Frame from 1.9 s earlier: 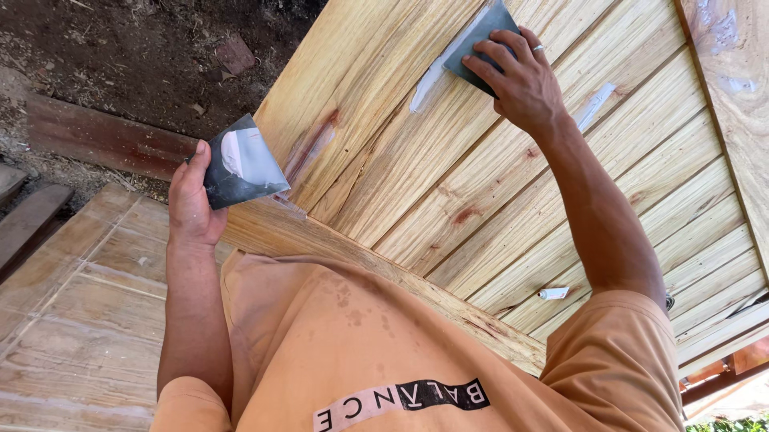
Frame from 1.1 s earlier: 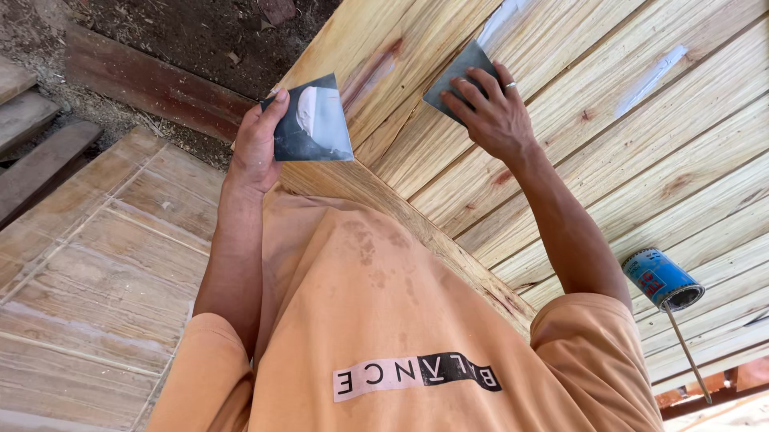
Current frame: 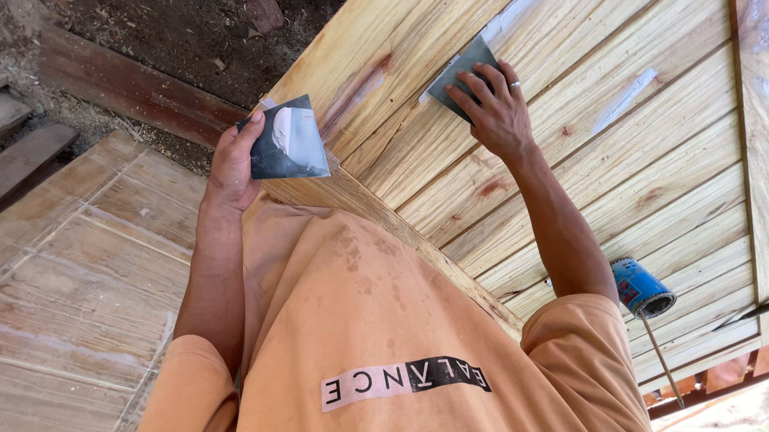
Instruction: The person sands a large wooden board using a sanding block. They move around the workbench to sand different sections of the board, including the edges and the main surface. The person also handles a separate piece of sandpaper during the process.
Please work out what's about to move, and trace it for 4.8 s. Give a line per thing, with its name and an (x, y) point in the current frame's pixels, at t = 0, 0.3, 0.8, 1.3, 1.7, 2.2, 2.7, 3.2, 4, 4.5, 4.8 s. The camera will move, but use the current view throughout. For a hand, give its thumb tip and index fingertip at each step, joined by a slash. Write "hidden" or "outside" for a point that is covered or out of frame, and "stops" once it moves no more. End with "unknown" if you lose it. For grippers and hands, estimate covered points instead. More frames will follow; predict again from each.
flat metal putty scraper: (287, 142) (288, 139) (290, 139) (288, 142) (294, 142) (290, 149) (296, 144) (292, 152) stops
flat metal putty scraper: (465, 78) (460, 81) (459, 83) (450, 90) (453, 97) (487, 62) (486, 68) (447, 108) (433, 111) (439, 104) (439, 109)
left hand: (256, 112)/(277, 116) (257, 112)/(279, 116) (261, 112)/(281, 116) (261, 114)/(282, 117) (266, 113)/(286, 115) (263, 121)/(283, 122) (269, 116)/(288, 119) (265, 122)/(285, 126) stops
right hand: (472, 106)/(448, 87) (468, 109)/(443, 92) (472, 121)/(449, 100) (458, 118)/(431, 101) (461, 126)/(438, 110) (494, 96)/(469, 76) (496, 114)/(471, 81) (451, 134)/(429, 118) (451, 151)/(420, 127) (455, 133)/(422, 113) (454, 144)/(423, 121)

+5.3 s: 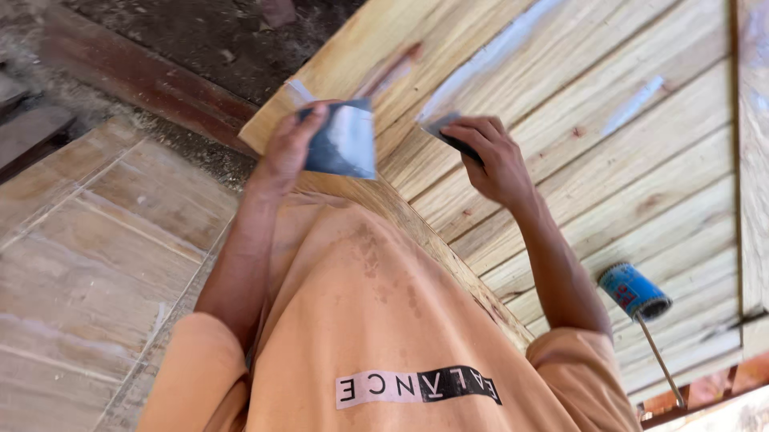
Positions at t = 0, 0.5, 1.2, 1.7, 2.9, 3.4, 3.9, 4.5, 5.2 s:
flat metal putty scraper: (339, 139) (390, 182) (301, 191) (305, 191) (303, 203) (310, 206) (311, 196) (435, 302) outside
flat metal putty scraper: (453, 134) (431, 168) (449, 111) (448, 117) (416, 148) (454, 120) (443, 143) (502, 328) outside
left hand: (324, 105)/(344, 108) (398, 136)/(390, 159) (271, 164)/(293, 173) (275, 165)/(288, 183) (278, 176)/(297, 182) (284, 180)/(299, 191) (284, 175)/(308, 165) (408, 292)/(422, 268) (430, 419)/(440, 410)
right hand: (464, 155)/(445, 129) (444, 199)/(419, 184) (455, 142)/(429, 124) (456, 148)/(433, 125) (428, 171)/(402, 153) (462, 144)/(437, 124) (454, 148)/(434, 132) (497, 343)/(530, 322) outside/(518, 431)

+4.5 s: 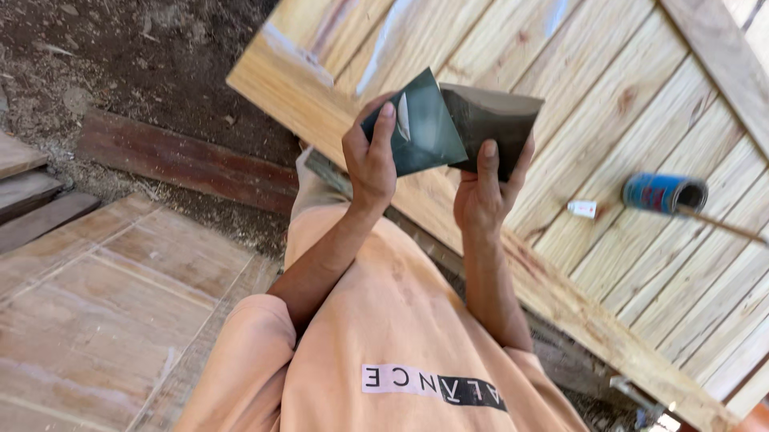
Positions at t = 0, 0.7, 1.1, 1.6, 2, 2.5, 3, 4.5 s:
flat metal putty scraper: (418, 127) (459, 334) (473, 301) (546, 335) (510, 295) (379, 293) (362, 250) (373, 246)
flat metal putty scraper: (494, 127) (562, 323) (472, 353) (581, 343) (531, 284) (497, 247) (483, 238) (510, 259)
left hand: (385, 107)/(395, 94) (462, 292)/(474, 293) (477, 270)/(488, 272) (561, 315)/(555, 313) (499, 287)/(500, 272) (367, 266)/(375, 268) (357, 219)/(368, 227) (367, 220)/(373, 229)
right hand: (493, 142)/(519, 110) (581, 285)/(565, 260) (504, 328)/(486, 313) (575, 365)/(575, 348) (534, 290)/(528, 279) (489, 258)/(492, 238) (486, 254)/(482, 240) (494, 264)/(500, 248)

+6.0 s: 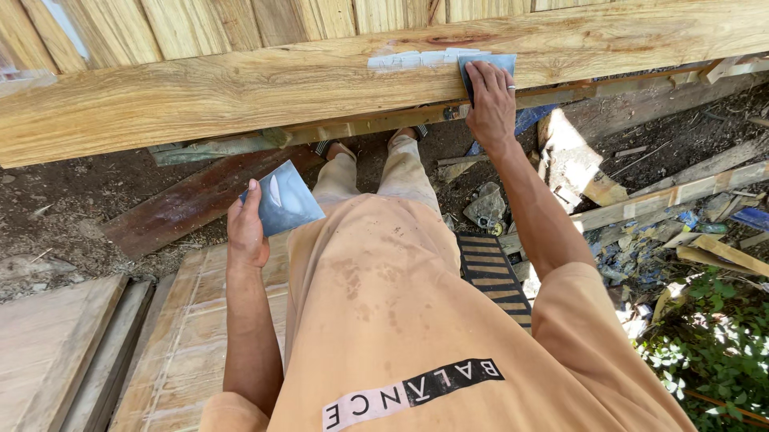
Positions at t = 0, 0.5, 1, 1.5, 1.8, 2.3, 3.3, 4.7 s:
flat metal putty scraper: (284, 202) (381, 132) (550, 35) (667, 17) (611, 151) (518, 105) (624, 100) (752, 136)
flat metal putty scraper: (487, 73) (469, 131) (591, 99) (678, 74) (639, 94) (606, 129) (655, 64) outside
left hand: (252, 180)/(272, 180) (348, 122)/(362, 113) (521, 54)/(512, 4) (664, 64)/(639, 27) (611, 113)/(586, 111) (495, 129)/(510, 107) (610, 82)/(604, 71) (767, 134)/(714, 135)
right hand: (479, 93)/(471, 60) (492, 133)/(489, 98) (621, 86)/(602, 55) (703, 58)/(681, 42) (663, 78)/(648, 61) (631, 144)/(643, 141) outside/(612, 46) outside

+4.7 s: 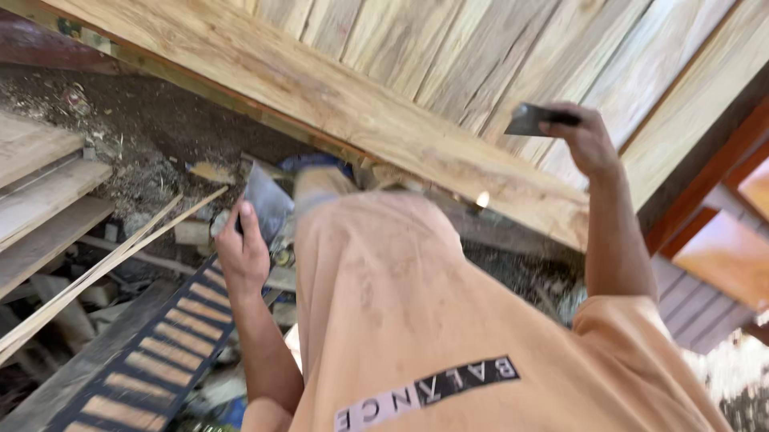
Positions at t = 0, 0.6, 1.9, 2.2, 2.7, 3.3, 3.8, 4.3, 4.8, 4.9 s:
flat metal putty scraper: (267, 204) (354, 318) (441, 313) (443, 318) (448, 318) (447, 314) (445, 314) (448, 318) (446, 311) (451, 316)
flat metal putty scraper: (535, 120) (485, 98) (467, 106) (478, 106) (481, 100) (484, 83) (486, 77) (501, 66) (511, 51) (511, 54)
left hand: (248, 199)/(250, 188) (343, 318)/(335, 313) (435, 317)/(429, 309) (436, 318)/(429, 313) (439, 321)/(433, 317) (438, 317)/(432, 309) (437, 318)/(431, 313) (441, 323)/(435, 316) (438, 318)/(432, 313) (439, 316)/(433, 309)
right hand: (541, 123)/(538, 107) (496, 87)/(496, 83) (483, 108)/(468, 105) (491, 121)/(468, 113) (490, 111)/(468, 106) (497, 97)/(476, 96) (502, 96)/(478, 90) (515, 83)/(491, 76) (524, 72)/(499, 69) (524, 68)/(499, 64)

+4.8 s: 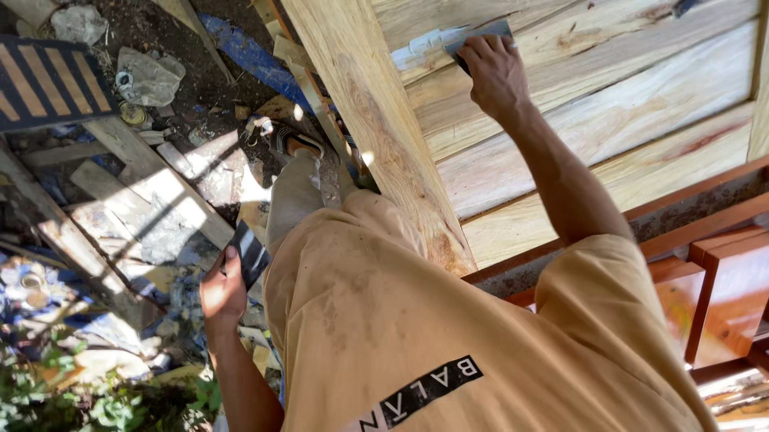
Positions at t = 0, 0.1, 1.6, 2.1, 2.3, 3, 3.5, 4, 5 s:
flat metal putty scraper: (249, 253) (248, 260) (314, 175) (284, 213) (288, 223) (276, 227) (277, 221) (291, 168) (292, 180)
flat metal putty scraper: (478, 42) (476, 45) (405, 136) (489, 45) (483, 44) (466, 47) (458, 73) (334, 164) (460, 46)
left hand: (232, 252)/(233, 248) (233, 249)/(236, 244) (306, 154)/(314, 163) (257, 191)/(267, 190) (261, 207)/(274, 206) (250, 216)/(261, 214) (251, 209)/(263, 208) (273, 166)/(287, 140) (263, 175)/(275, 155)
right hand: (476, 74)/(459, 52) (478, 69)/(461, 47) (419, 174)/(382, 175) (492, 62)/(475, 46) (481, 71)/(467, 46) (468, 88)/(448, 50) (467, 82)/(448, 61) (353, 189)/(319, 185) (463, 69)/(440, 49)

